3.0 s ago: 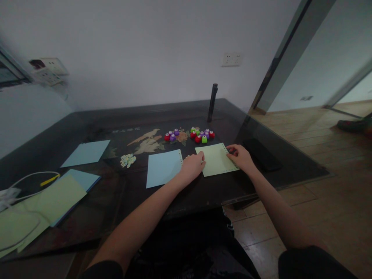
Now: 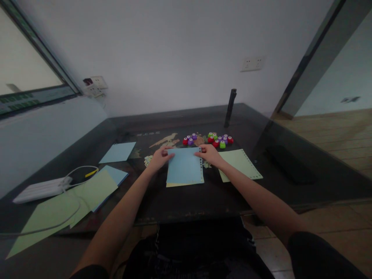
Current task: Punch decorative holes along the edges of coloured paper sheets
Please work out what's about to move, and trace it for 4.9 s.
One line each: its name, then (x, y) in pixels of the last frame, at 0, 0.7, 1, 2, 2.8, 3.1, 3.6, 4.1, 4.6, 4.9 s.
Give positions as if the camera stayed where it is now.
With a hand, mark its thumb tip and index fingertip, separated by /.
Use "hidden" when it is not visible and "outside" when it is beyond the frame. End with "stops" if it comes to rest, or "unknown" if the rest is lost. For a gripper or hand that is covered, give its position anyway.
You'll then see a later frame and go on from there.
light blue paper sheet with punched edges: (185, 166) (186, 143) (186, 142) (186, 143) (225, 124) (224, 125) (221, 127) stops
left hand: (175, 155)/(173, 149) (175, 152)/(175, 154) (175, 152)/(173, 155) (176, 153)/(176, 153) (187, 143)/(189, 140) (197, 139)/(195, 133) (192, 145)/(194, 139) (183, 142)/(184, 140) (186, 142)/(185, 143) (185, 136)/(185, 136)
right hand: (194, 154)/(198, 155) (196, 151)/(196, 150) (195, 153)/(197, 154) (196, 152)/(196, 151) (227, 138)/(228, 137) (225, 138)/(226, 138) (223, 140)/(223, 139) stops

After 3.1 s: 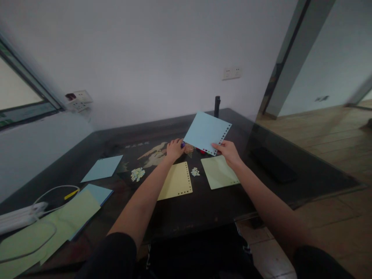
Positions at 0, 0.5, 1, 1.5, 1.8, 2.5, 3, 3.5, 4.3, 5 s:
light blue paper sheet with punched edges: (207, 133) (205, 135) (205, 135) (205, 135) (204, 135) (201, 136) (199, 142) (204, 139) stops
purple craft punch: hidden hidden hidden hidden (173, 146) (196, 164) (191, 159) stops
left hand: (186, 147)/(183, 141) (182, 154)/(182, 147) (172, 151)/(173, 149) (175, 151)/(175, 152) (173, 145)/(173, 145) (200, 168)/(199, 163) (195, 162)/(194, 158) stops
right hand: (211, 144)/(212, 144) (209, 147)/(210, 146) (209, 147)/(210, 146) (208, 147)/(210, 146) (208, 147)/(209, 147) (205, 150)/(206, 146) (200, 155)/(201, 151) (201, 156)/(204, 147) (201, 154)/(204, 143) (199, 156)/(201, 148)

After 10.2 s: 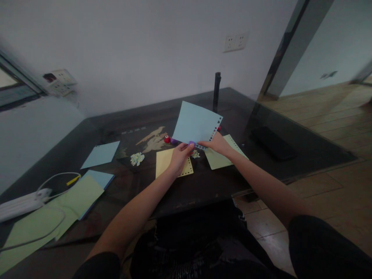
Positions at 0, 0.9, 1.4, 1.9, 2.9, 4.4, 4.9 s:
right hand: (199, 142)/(197, 130) (198, 142)/(196, 131) (198, 143)/(197, 131) (197, 143)/(197, 130) (199, 141)/(199, 130) (199, 135)/(199, 142) (198, 137)/(197, 143)

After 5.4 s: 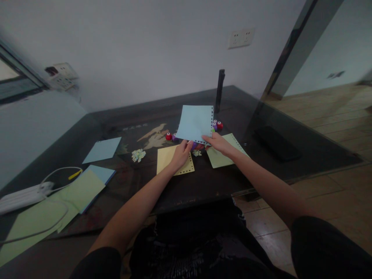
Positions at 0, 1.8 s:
light blue paper sheet with punched edges: (195, 123) (220, 101)
purple craft punch: (194, 146) (200, 131)
left hand: (192, 142)/(193, 145) (201, 124)/(199, 128)
right hand: (200, 137)/(199, 143) (222, 119)/(223, 116)

